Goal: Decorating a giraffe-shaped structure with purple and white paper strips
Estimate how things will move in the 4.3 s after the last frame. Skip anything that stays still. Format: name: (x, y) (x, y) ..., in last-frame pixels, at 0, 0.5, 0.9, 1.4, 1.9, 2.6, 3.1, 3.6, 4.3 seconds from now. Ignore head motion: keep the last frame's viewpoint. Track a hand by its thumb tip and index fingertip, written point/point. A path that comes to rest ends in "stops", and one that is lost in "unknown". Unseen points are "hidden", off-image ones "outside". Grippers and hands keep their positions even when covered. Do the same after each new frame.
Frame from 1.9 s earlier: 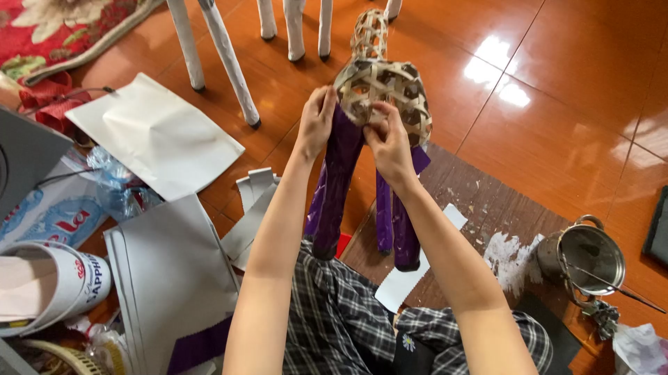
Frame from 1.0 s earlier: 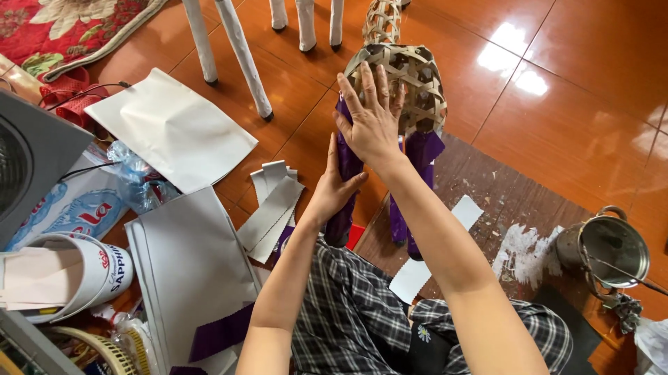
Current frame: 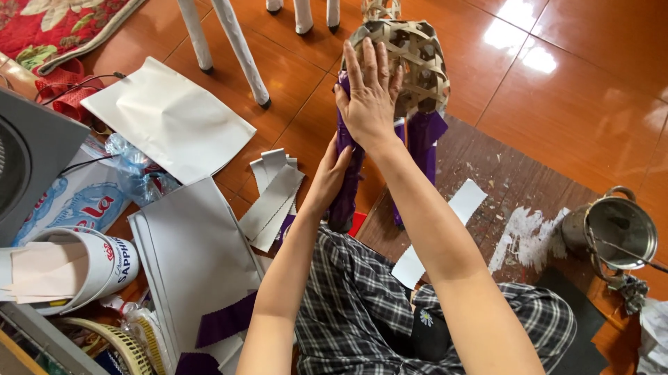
woven bamboo giraffe with purple legs: (392, 106) (360, 96) stops
long white and purple paper strip: (444, 229) (444, 229) (449, 215) (437, 220) (422, 215) (433, 213) (431, 213) (435, 209) (429, 216)
thin glue brush: (592, 245) (597, 233) (600, 228) (602, 223) (560, 236) (470, 196) (458, 244) (448, 285) (476, 207)
left hand: (350, 148)/(349, 129) (389, 229)/(390, 222) (414, 261)/(401, 238) (413, 250)/(398, 230) (401, 234)/(398, 239) (403, 253)/(406, 242) (405, 252)/(406, 245) (407, 233)/(402, 233) (404, 244)/(404, 241)
right hand: (335, 86)/(346, 45) (453, 222)/(472, 207) (426, 243)/(438, 210) (596, 251)/(595, 244) (550, 247)/(547, 239) (468, 227)/(467, 206) (460, 281)/(459, 264) (451, 321)/(444, 304) (467, 244)/(466, 226)

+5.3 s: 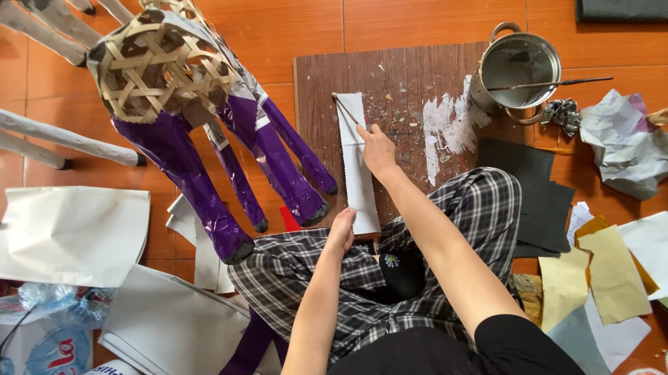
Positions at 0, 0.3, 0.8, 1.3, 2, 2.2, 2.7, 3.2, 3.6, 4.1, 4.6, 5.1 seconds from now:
woven bamboo giraffe with purple legs: (196, 112) (196, 112) (196, 112) (196, 112) (196, 112) (193, 123) (225, 164) (239, 171) (239, 171) (239, 171) (239, 171) (236, 165)
long white and purple paper strip: (356, 162) (354, 163) (355, 166) (353, 173) (355, 173) (353, 169) (368, 170) (342, 181) (343, 185) (257, 209) (249, 212) (255, 214)
thin glue brush: (349, 112) (361, 119) (367, 122) (482, 111) (513, 116) stops
left hand: (352, 209)/(354, 205) (355, 207)/(351, 204) (357, 210)/(356, 205) (358, 227)/(359, 213) (297, 204)/(312, 190) (235, 212)/(271, 172) (291, 278)/(295, 228) (302, 202)/(332, 192) (270, 192)/(287, 175) (259, 215)/(299, 220) (242, 215)/(267, 197) (236, 214)/(254, 192)
right hand: (367, 141)/(356, 127) (379, 148)/(371, 132) (384, 153)/(377, 135) (502, 105)/(490, 98) (398, 185)/(403, 180) (389, 182)/(392, 174) (392, 186)/(379, 164) (356, 192)/(347, 175) (383, 190)/(371, 172) (273, 217)/(297, 218) (257, 218)/(261, 220) (249, 212)/(241, 200)

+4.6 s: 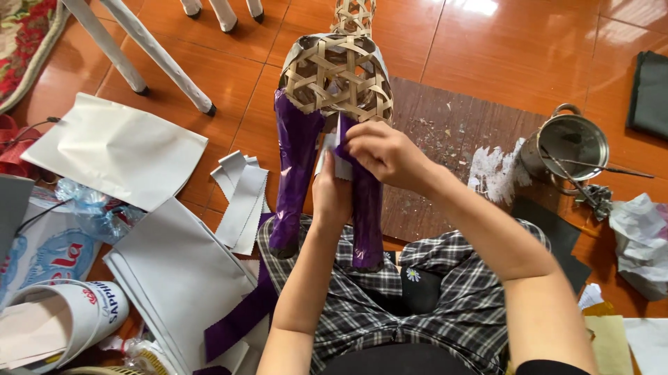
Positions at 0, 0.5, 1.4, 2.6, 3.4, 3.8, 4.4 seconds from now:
long white and purple paper strip: (338, 148) (338, 155) (337, 154) (325, 161) (332, 152) (332, 154) (359, 129)
left hand: (328, 150)/(347, 148) (319, 151)/(338, 141) (324, 151)/(339, 131) (337, 137)/(364, 162) (330, 128)/(346, 147) (333, 127)/(346, 149) (369, 152)/(356, 115)
right hand: (352, 148)/(352, 153) (333, 151)/(335, 136) (352, 139)/(354, 120) (341, 130)/(345, 117) (347, 167)/(351, 138) (345, 171)/(357, 141) (353, 178)/(371, 127)

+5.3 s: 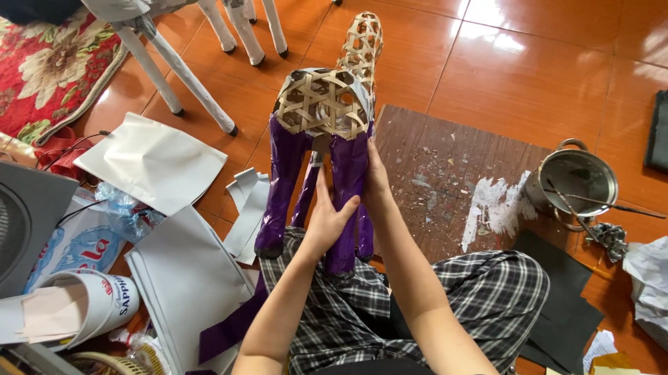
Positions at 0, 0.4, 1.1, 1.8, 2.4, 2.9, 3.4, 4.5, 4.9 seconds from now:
woven bamboo giraffe with purple legs: (322, 135) (318, 140) (341, 129) stops
long white and purple paper strip: (351, 154) (348, 154) (365, 132) stops
white and purple serrated paper strip: (248, 217) (248, 217) (248, 217) (248, 217) (248, 217) (238, 235) (219, 238) (361, 296) (392, 309)
left hand: (360, 198)/(320, 164) (340, 181)/(334, 172) (311, 216)/(298, 203) (256, 208)/(257, 190) (259, 203)/(257, 187) (247, 208)/(253, 208) (219, 236)/(219, 234) (323, 252)/(339, 234) (387, 284)/(386, 260)
right hand: (370, 141)/(352, 139) (375, 153)/(377, 137) (379, 180)/(367, 176) (376, 251)/(389, 192) (470, 242)/(454, 225) (465, 240)/(453, 222) (449, 260)/(436, 236) (458, 336)/(454, 333) outside

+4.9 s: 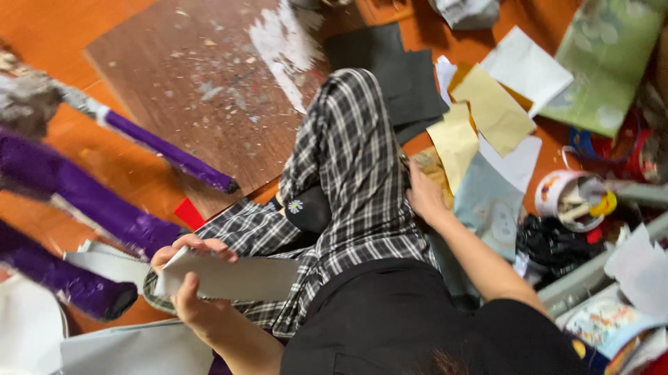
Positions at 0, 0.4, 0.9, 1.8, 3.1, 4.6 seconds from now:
white and purple serrated paper strip: (230, 278) (223, 267) (168, 323) (191, 319) (216, 304) (228, 286)
black-handled scissors: (407, 177) (355, 187) (244, 347) (266, 296) (245, 346) (256, 278)
left hand: (193, 275)/(177, 251) (203, 275)/(187, 271) (167, 338)/(134, 318) (180, 316)/(136, 304) (218, 311)/(207, 301) (240, 293)/(231, 292)
right hand: (412, 189)/(412, 160) (368, 215)/(338, 183) (290, 358)/(249, 313) (296, 293)/(266, 273) (285, 337)/(256, 314) (279, 291)/(243, 235)

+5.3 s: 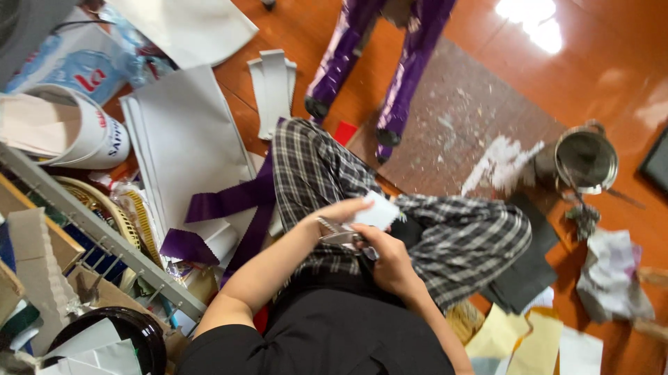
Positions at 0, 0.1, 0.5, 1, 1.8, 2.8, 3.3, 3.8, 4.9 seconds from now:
thin glue brush: (571, 182) (571, 182) (571, 182) (571, 182) (571, 182) (571, 182) (582, 188) (504, 186) (434, 214)
white and purple serrated paper strip: (371, 216) (362, 207) (323, 211) (324, 191) (376, 196) (447, 179) (448, 180) (429, 170) (420, 165)
black-handled scissors: (350, 237) (334, 250) (365, 241) (364, 234) (437, 257) hidden hidden hidden hidden
left hand: (373, 195)/(377, 214) (370, 190)/(381, 212) (338, 182)/(343, 175) (335, 173)/(336, 174) (372, 203)/(379, 198) (418, 196)/(415, 189) (424, 192)/(427, 182) (416, 184)/(414, 182) (406, 178)/(408, 184)
right hand: (349, 249)/(352, 226) (338, 265)/(338, 238) (355, 273)/(348, 229) (361, 268)/(349, 230) (438, 240)/(418, 229) (496, 157)/(507, 153) (569, 223)/(568, 207) (497, 206)/(497, 194) (428, 248)/(425, 236)

